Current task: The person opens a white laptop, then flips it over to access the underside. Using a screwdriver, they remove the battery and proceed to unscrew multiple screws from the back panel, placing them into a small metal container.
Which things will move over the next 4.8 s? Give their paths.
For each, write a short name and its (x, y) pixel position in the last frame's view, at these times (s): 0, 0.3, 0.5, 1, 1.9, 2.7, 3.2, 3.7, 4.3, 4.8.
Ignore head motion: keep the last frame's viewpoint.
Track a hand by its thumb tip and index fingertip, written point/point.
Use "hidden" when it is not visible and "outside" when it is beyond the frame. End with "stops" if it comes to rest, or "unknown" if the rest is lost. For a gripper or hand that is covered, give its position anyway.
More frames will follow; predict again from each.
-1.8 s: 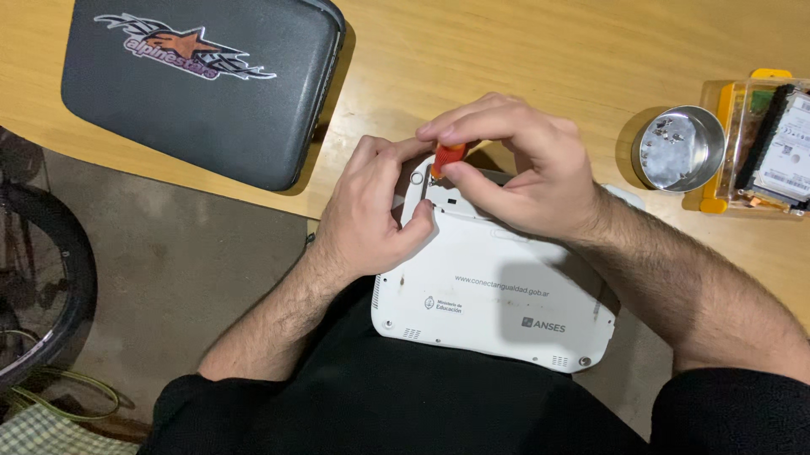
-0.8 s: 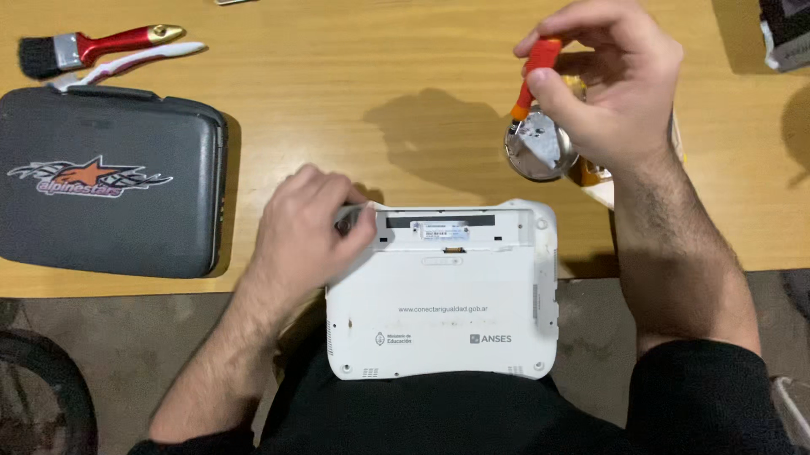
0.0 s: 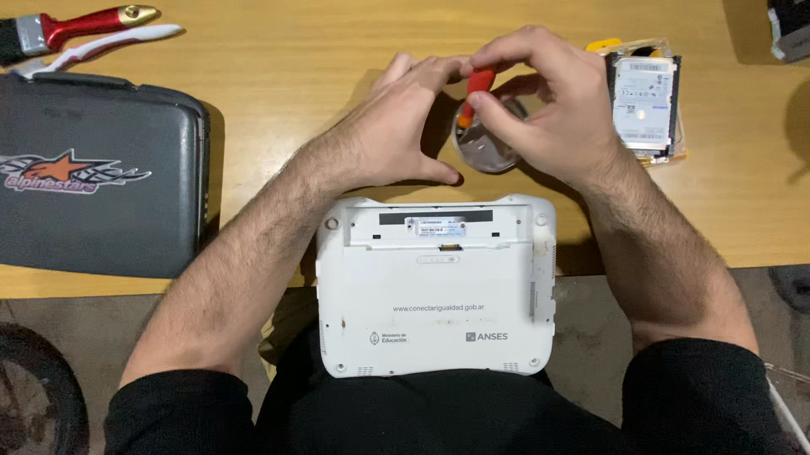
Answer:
red and orange screwdriver: (475, 94) (439, 118) (449, 105) (472, 102) (373, 168) (382, 196) (376, 204) (367, 207) stops
small round metal container: (489, 136) (438, 149) (424, 148) (419, 149) stops
left hand: (463, 187)/(473, 66) (425, 187)/(442, 78) (415, 180)/(424, 109) (410, 155)/(402, 145) (355, 157)/(362, 161) (364, 168)/(376, 172) (369, 203)/(368, 204) stops
right hand: (473, 88)/(477, 60) (445, 113)/(455, 82) (456, 99)/(476, 66) (467, 89)/(484, 53) (368, 192)/(375, 134) (371, 214)/(388, 185) (370, 222)/(375, 201) (371, 222)/(366, 202) (379, 208)/(373, 201) (377, 207)/(369, 201)

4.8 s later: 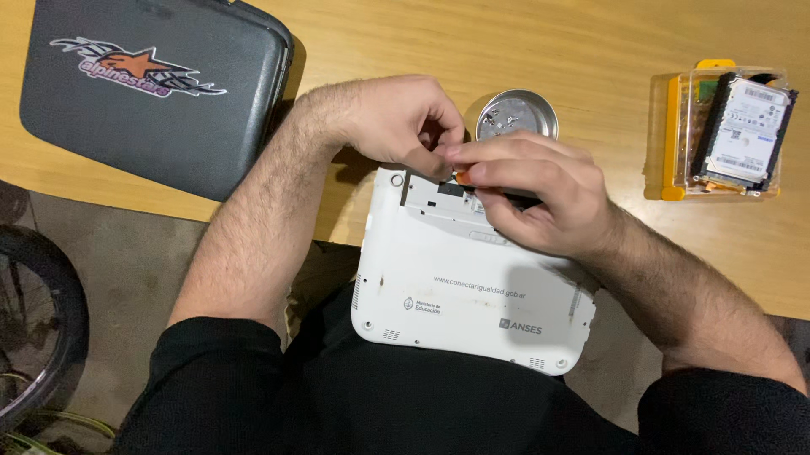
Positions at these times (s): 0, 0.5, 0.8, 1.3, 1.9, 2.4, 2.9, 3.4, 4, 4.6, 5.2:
red and orange screwdriver: (467, 177) (475, 178) (480, 177) (473, 177) (463, 180) (466, 178) (478, 171) (473, 173) (544, 119) (552, 110) (545, 122)
small round metal container: (516, 125) (516, 125) (516, 125) (516, 125) (516, 125) (516, 125) (516, 125) (516, 125) (516, 125) (518, 135) (500, 125)
left hand: (446, 178)/(439, 171) (437, 173)/(444, 178) (438, 172)/(445, 178) (439, 171)/(445, 177) (440, 173)/(442, 176) (439, 171)/(447, 175) (438, 170)/(443, 178) (438, 172)/(446, 177) (458, 160)/(460, 158) (505, 143)/(515, 122) (484, 161)/(527, 76)
right hand: (472, 177)/(474, 171) (462, 184)/(482, 169) (462, 200)/(497, 172) (462, 191)/(487, 170) (467, 182)/(468, 180) (463, 200)/(471, 183) (463, 193)/(484, 176) (461, 188)/(479, 172) (546, 116)/(576, 86) (553, 105)/(581, 76) (534, 120)/(573, 83)

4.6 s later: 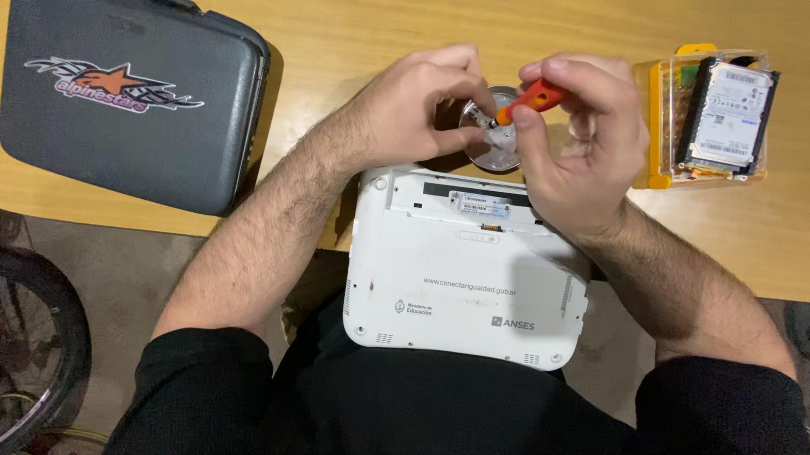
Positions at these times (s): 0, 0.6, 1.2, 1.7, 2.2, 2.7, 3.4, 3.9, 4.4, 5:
red and orange screwdriver: (526, 104) (521, 116) (534, 169) (519, 181) (512, 188) (501, 195) (503, 192) (513, 191) (515, 189) (512, 197)
small round metal container: (497, 130) (480, 122) (462, 97) stops
left hand: (486, 139)/(494, 118) (467, 158)/(504, 71) (475, 163)/(473, 156) (474, 183)/(476, 183) (474, 181)/(471, 185) (475, 183)/(470, 184) (473, 183)/(475, 182) (472, 178)/(473, 181) stops
right hand: (527, 99)/(553, 68) (510, 115)/(545, 76) (519, 169)/(567, 148) (497, 178)/(545, 175) (492, 184)/(533, 190) (488, 209)/(507, 203) (501, 218)/(506, 185) (506, 215)/(509, 182) (509, 204)/(493, 184) (509, 218)/(504, 184)

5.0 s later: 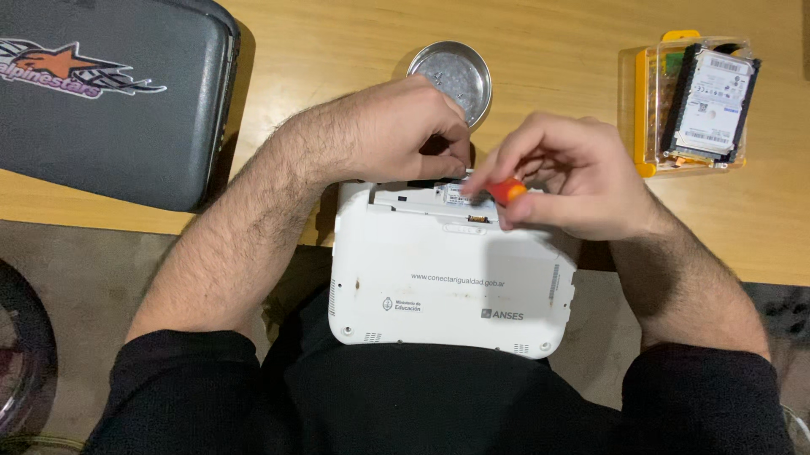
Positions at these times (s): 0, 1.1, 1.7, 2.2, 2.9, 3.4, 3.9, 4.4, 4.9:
red and orange screwdriver: (504, 190) (521, 158) (519, 170) (545, 124) (564, 136) (538, 146) (524, 168) (515, 182) (514, 163)
white laptop: (454, 262) (453, 262) (453, 261) (454, 262) (455, 262) (419, 248) (415, 250) (415, 250) (430, 246)
left hand: (459, 169)/(457, 174) (455, 167)/(457, 174) (455, 168)/(457, 176) (481, 152)/(475, 148) (483, 185)/(493, 167) (439, 158)/(452, 157) (441, 161)/(440, 163) (447, 155)/(435, 161) (452, 146)/(447, 151)
right hand: (501, 212)/(495, 176) (538, 161)/(490, 148) (545, 169)/(499, 158) (594, 124)/(537, 100) (623, 116)/(565, 104) (565, 125)/(526, 135) (528, 164)/(498, 167) (524, 180)/(500, 181) (509, 187)/(517, 151)

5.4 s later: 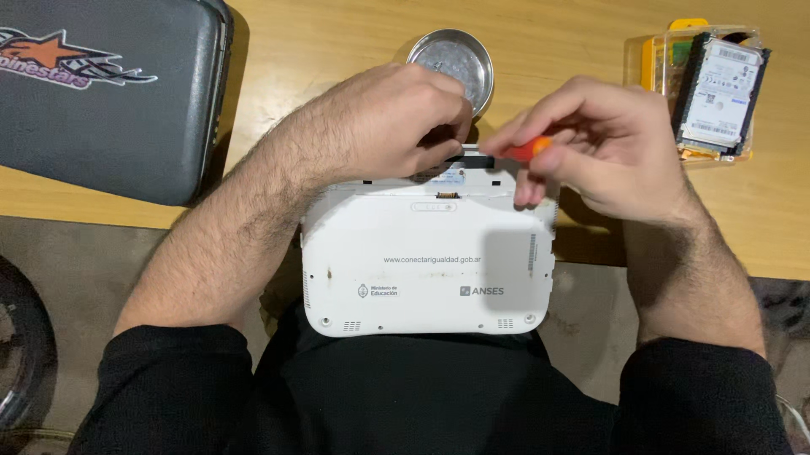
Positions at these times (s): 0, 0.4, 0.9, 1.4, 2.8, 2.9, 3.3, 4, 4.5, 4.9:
red and orange screwdriver: (525, 149) (524, 148) (524, 158) (526, 170) (549, 78) (548, 79) (546, 79) (521, 145) (510, 160) (500, 167)
left hand: (454, 145)/(446, 145) (455, 144)/(443, 146) (461, 147)/(456, 155) (459, 149)/(451, 154) (479, 165)/(439, 111) (482, 130)/(447, 86) (448, 82)/(454, 82) (461, 155)/(456, 155) (461, 153)/(450, 158) (459, 152)/(447, 156)
right hand: (526, 163)/(516, 141) (520, 159)/(504, 144) (526, 157)/(513, 144) (509, 197)/(509, 169) (606, 70)/(564, 65) (603, 73)/(561, 68) (600, 74)/(559, 68) (544, 131)/(527, 118) (522, 159)/(496, 152) (493, 174)/(492, 145)

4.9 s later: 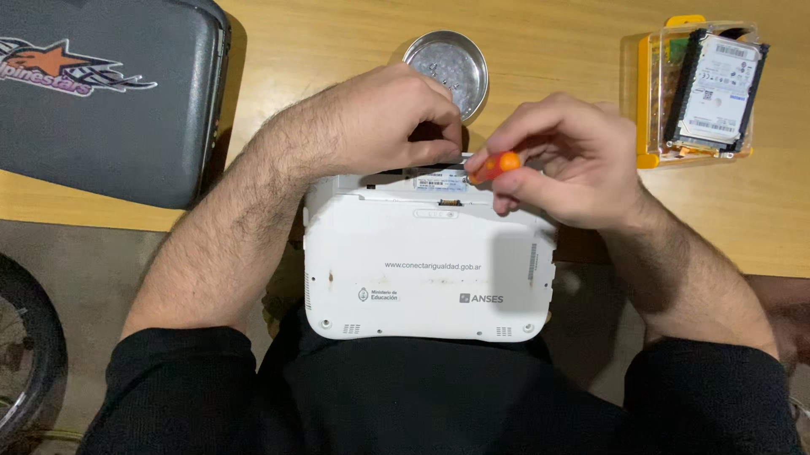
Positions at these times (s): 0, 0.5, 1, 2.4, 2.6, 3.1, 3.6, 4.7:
right hand: (489, 175)/(487, 145) (502, 164)/(491, 153) (498, 172)/(480, 161) (496, 182)/(488, 165) (507, 183)/(498, 148) (508, 168)/(484, 162) (504, 178)/(494, 140) (511, 154)/(478, 139)

